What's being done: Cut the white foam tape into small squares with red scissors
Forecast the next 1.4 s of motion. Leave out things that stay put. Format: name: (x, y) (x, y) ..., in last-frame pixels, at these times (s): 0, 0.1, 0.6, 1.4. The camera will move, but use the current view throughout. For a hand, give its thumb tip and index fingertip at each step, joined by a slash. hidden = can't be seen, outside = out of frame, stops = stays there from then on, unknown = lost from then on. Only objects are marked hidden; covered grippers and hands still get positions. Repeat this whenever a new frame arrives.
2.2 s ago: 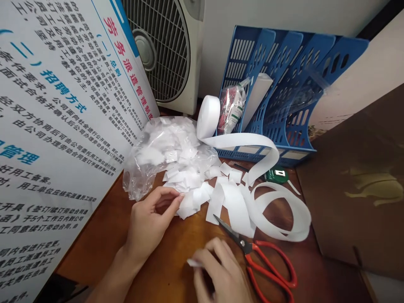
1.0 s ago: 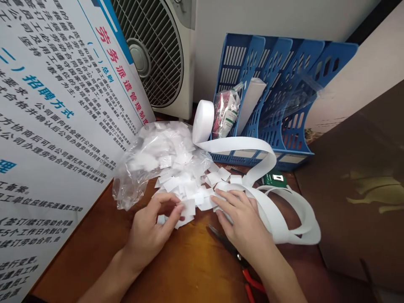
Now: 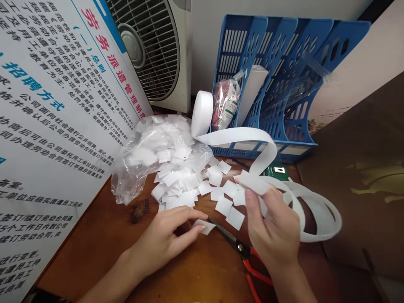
long white foam tape strip: (271, 187) (273, 187) (266, 200) (250, 200)
left hand: (198, 226)/(207, 221) (200, 229)/(207, 229) (206, 233)/(204, 236) (209, 226)/(208, 217)
right hand: (249, 192)/(238, 188) (253, 199)/(242, 192) (227, 231)/(219, 239) (214, 236)/(204, 216)

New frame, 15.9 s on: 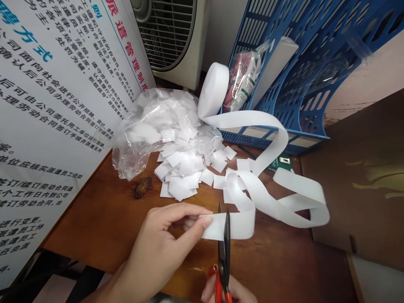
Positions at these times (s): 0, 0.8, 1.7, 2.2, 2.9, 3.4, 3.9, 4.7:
red-handled scissors: hidden hidden hidden hidden (272, 244) (276, 231) (276, 231) (290, 242)
long white foam tape strip: (265, 198) (265, 198) (270, 199) (270, 199) (270, 199) (269, 195) (268, 189) (272, 191)
white foam tape square: (213, 227) (211, 228) (198, 212) (213, 230) (236, 257) (234, 220) (231, 215) (229, 225)
white foam tape square: hidden hidden (198, 213) (181, 159) hidden hidden hidden hidden
left hand: (210, 218)/(215, 225) (210, 219)/(214, 222) (195, 205)/(196, 206) (173, 168)/(173, 167) (228, 255)/(232, 257) (235, 220)/(232, 224) (232, 209)/(222, 218) (237, 220)/(228, 203)

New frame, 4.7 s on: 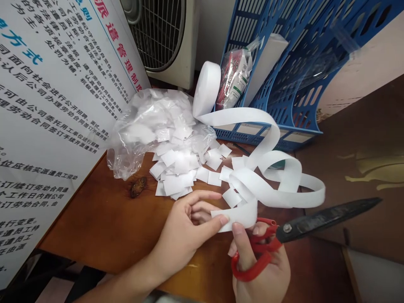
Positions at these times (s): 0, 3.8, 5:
long white foam tape strip: (265, 187) (255, 186) (252, 184)
white foam tape square: (222, 221) (205, 221) hidden
left hand: (229, 215)/(221, 200) (206, 214)/(209, 209) unknown

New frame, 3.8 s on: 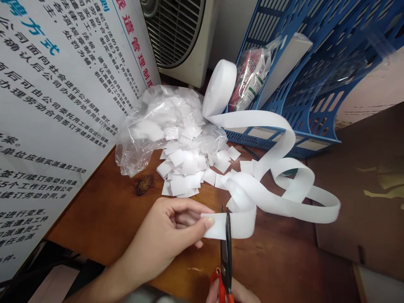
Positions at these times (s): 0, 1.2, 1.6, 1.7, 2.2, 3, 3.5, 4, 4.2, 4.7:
red-handled scissors: hidden hidden hidden hidden (291, 230) (297, 235) (302, 250) (325, 254) (334, 261) (332, 255)
long white foam tape strip: (268, 194) (265, 192) (265, 192) (265, 192) (265, 192) (282, 201) (293, 199) stops
white foam tape square: (214, 226) hidden (215, 221) (212, 213) (227, 239) (249, 277) (249, 230) (247, 234) (253, 235) (250, 233)
white foam tape square: hidden hidden (217, 222) (213, 214) (195, 160) hidden hidden hidden hidden hidden

